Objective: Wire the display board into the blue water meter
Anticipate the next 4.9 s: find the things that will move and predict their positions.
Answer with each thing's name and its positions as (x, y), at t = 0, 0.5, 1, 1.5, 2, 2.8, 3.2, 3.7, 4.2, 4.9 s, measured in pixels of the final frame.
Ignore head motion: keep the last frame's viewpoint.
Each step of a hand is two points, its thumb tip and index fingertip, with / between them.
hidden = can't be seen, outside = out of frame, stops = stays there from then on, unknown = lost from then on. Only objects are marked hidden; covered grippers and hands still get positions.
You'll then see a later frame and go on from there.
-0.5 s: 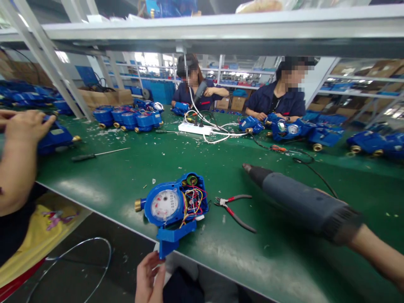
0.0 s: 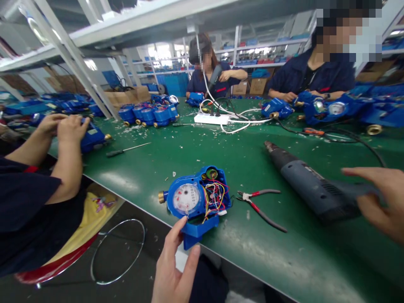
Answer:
blue display board housing: (199, 231) (215, 230) (221, 226) (220, 229) (221, 229) (223, 230) stops
red-handled cutting pliers: (254, 201) (254, 215) (265, 221) (253, 234) (253, 234) (259, 229) (253, 233) stops
left hand: (193, 245)/(181, 221) (216, 233)/(205, 226) (224, 222)/(218, 214) (219, 226)/(219, 215) (218, 228)/(218, 219) (220, 226)/(221, 217) (220, 225)/(220, 216) (220, 226)/(222, 216) (221, 225)/(224, 216) (218, 229)/(222, 216)
right hand: (345, 193)/(325, 175) (258, 222)/(256, 202) (273, 230)/(267, 217) (278, 244)/(256, 219) (277, 244)/(256, 221) (278, 235)/(256, 214) (277, 243)/(252, 215) (275, 238)/(252, 217) (274, 243)/(251, 216) (271, 234)/(252, 220)

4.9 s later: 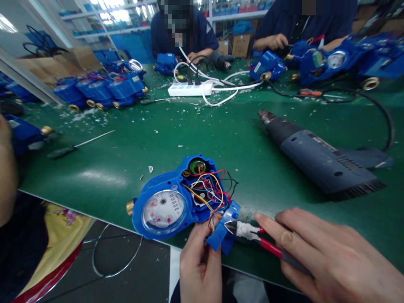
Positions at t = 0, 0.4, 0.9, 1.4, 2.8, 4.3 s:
left hand: (216, 234)/(218, 218) (216, 233)/(217, 216) (216, 234)/(216, 216) (214, 233)/(214, 219) (214, 237)/(207, 219) (214, 238)/(216, 216)
right hand: (288, 242)/(259, 223) (290, 242)/(259, 215) (296, 251)/(259, 220) (299, 245)/(261, 222) (297, 252)/(250, 220) (297, 256)/(247, 217)

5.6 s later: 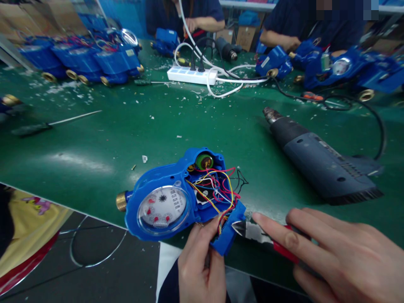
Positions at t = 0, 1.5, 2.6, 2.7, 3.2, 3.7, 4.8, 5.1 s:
red-handled cutting pliers: (271, 238) (276, 232) (270, 240) (270, 240) (268, 229) (267, 237) (268, 238) (265, 235)

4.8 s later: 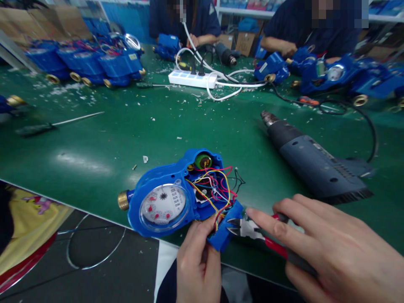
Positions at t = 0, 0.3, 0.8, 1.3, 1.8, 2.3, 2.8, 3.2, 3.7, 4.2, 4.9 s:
blue display board housing: (225, 226) (225, 225) (226, 226) (225, 226) (222, 228) (215, 235) (213, 237) (222, 229) (223, 230) (220, 228) (218, 232)
red-handled cutting pliers: (264, 235) (261, 232) (261, 234) (270, 224) (254, 237) (230, 255) (223, 256) (278, 246) (273, 279) (282, 248) (266, 217)
left hand: (213, 236)/(220, 215) (213, 236)/(220, 216) (213, 237)/(220, 215) (213, 236)/(222, 217) (214, 234)/(220, 217) (211, 236)/(222, 223) (213, 237)/(224, 224) (214, 231)/(221, 216) (217, 231)/(220, 217) (219, 231)/(217, 216) (211, 237)/(207, 219)
right hand: (293, 244)/(254, 215) (289, 241)/(251, 216) (289, 241)/(252, 219) (291, 235)/(257, 209) (253, 220)/(246, 227) (222, 231)/(227, 227) (218, 231)/(226, 227) (266, 232)/(247, 224) (277, 264)/(243, 241) (273, 242)/(275, 250) (270, 228)/(263, 209)

